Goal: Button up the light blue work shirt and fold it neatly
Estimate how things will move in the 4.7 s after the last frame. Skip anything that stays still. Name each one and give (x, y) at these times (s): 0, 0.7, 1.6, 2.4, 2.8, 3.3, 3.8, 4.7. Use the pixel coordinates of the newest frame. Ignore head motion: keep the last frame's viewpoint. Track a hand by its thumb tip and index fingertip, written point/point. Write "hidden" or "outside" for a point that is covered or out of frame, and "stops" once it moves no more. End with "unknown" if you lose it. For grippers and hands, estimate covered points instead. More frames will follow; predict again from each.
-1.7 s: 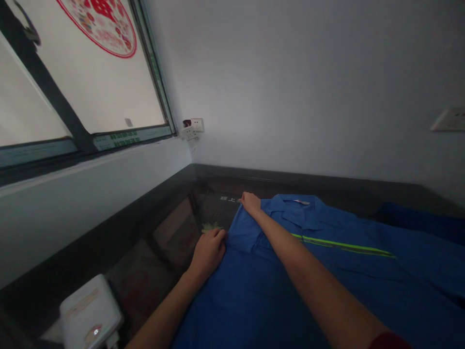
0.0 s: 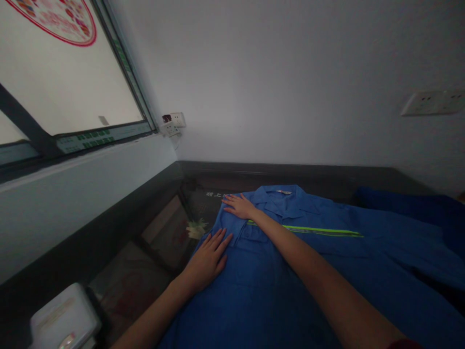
light blue work shirt: (283, 276) (305, 280) (317, 276) (312, 268) (336, 289) (332, 287) (308, 284) (310, 278)
left hand: (224, 256)/(233, 236) (224, 253)/(233, 238) (282, 234)/(292, 229) (459, 239)/(436, 226) (406, 207)/(402, 203) (331, 208)/(329, 198) (337, 206)/(336, 202) (357, 206)/(353, 205)
right hand: (224, 210)/(221, 202) (276, 237)/(271, 234) (450, 246)/(464, 254) (451, 273)/(445, 254) (455, 253)/(450, 243) (420, 253)/(391, 240) (441, 272)/(417, 259) (431, 281)/(408, 274)

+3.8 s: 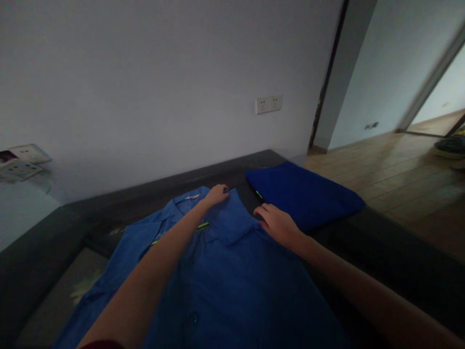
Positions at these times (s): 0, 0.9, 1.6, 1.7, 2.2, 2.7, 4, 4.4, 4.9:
light blue work shirt: (200, 276) (206, 270) (194, 281) (196, 284) (197, 285) (195, 279) (204, 290) stops
left hand: (226, 195)/(228, 191) (241, 188)/(240, 188) (249, 216)/(248, 207) (250, 219)/(248, 208) (253, 217)/(250, 205) (253, 219)/(249, 205) (244, 218)/(252, 212) (160, 247)/(170, 241) outside
right hand: (262, 219)/(254, 216) (266, 226)/(259, 227) (274, 213)/(265, 208) (269, 221)/(261, 219) (268, 246)/(261, 231) (268, 250)/(263, 231) (261, 256)/(257, 237) (260, 254)/(258, 239) (167, 262)/(167, 257)

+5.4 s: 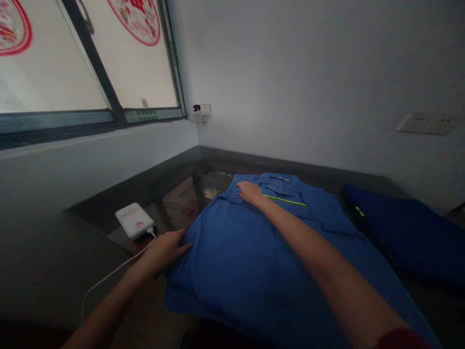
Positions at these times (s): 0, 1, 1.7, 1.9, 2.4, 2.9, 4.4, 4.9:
light blue work shirt: (272, 247) (271, 248) (294, 247) (300, 247) (326, 269) (330, 274) (310, 270) (300, 261)
left hand: (190, 244)/(185, 242) (195, 256)/(204, 246) (296, 283)/(285, 274) (353, 303)/(340, 288) outside outside (287, 187)/(283, 187) (276, 185)/(271, 179)
right hand: (241, 191)/(237, 188) (238, 184)/(234, 186) (275, 176)/(264, 175) (289, 177)/(284, 175) (335, 195)/(324, 187) (350, 205)/(339, 196) (332, 206)/(335, 207) (328, 202)/(328, 200)

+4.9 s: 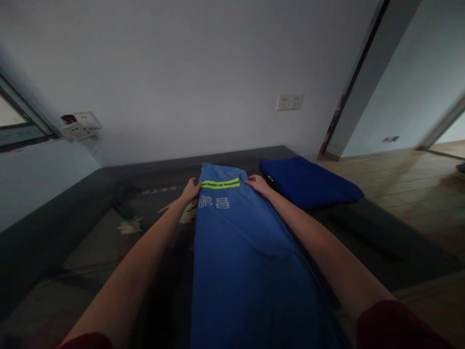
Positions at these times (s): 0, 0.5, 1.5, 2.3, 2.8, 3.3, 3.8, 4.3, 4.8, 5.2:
light blue work shirt: (243, 244) (245, 252) (239, 246) (242, 254) (241, 257) (243, 259) (249, 263) (244, 249) stops
left hand: (203, 185)/(197, 181) (203, 226)/(209, 218) outside/(246, 348) outside outside outside (207, 322)/(222, 309) (262, 294)/(273, 269) (266, 293)/(274, 265) (266, 293)/(275, 266)
right hand: (247, 183)/(248, 181) (293, 237)/(288, 233) (320, 328)/(296, 308) (342, 309)/(331, 316) (353, 347)/outside outside (348, 303)/(332, 303) (267, 212)/(271, 206) (270, 211)/(273, 208) (272, 210)/(274, 208)

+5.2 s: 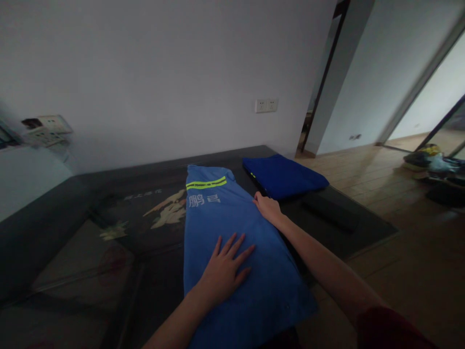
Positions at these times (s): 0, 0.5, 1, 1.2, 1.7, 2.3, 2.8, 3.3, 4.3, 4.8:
light blue work shirt: (231, 238) (230, 238) (231, 238) (231, 237) (233, 237) (232, 237) (231, 249) (234, 259) (227, 242) (224, 233)
left hand: (249, 269)/(256, 246) (296, 298)/(300, 264) (305, 307)/(316, 274) (309, 312)/(317, 277) (184, 243)/(186, 236) (192, 287)/(183, 297) (182, 322)/(169, 332) unknown
right hand: (254, 201)/(256, 200) (255, 194)/(253, 195) (236, 208)/(234, 199) (236, 208)/(234, 200) (258, 209)/(257, 210) (280, 254)/(282, 252) (291, 280)/(294, 281) (296, 278)/(300, 278) (223, 190)/(223, 183) (222, 187)/(221, 182)

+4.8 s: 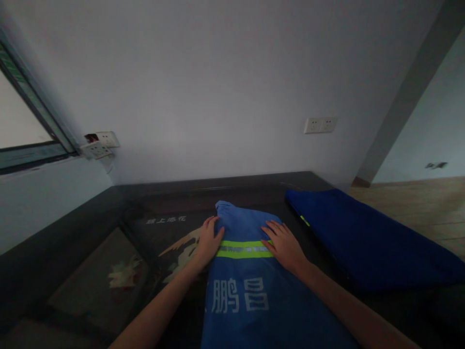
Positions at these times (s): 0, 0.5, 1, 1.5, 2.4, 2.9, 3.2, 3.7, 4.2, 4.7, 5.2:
light blue work shirt: (262, 320) (251, 301) (250, 314) (249, 311) (247, 302) (248, 306) stops
left hand: (222, 228)/(220, 219) (221, 212)/(220, 207) (221, 207)/(218, 201) (225, 199)/(225, 198) (223, 198)/(220, 197) (223, 201)/(221, 198) (225, 201)/(223, 197) (227, 206)/(228, 197) (230, 206)/(228, 198) (225, 202)/(225, 204) (224, 198)/(221, 201)
right hand: (262, 238)/(261, 227) (227, 198)/(226, 197) (227, 198)/(227, 201) (229, 203)/(228, 196) (231, 201)/(234, 196) (232, 195)/(234, 192) (229, 193)/(230, 192) (225, 193)/(228, 200) (225, 195)/(228, 197) stops

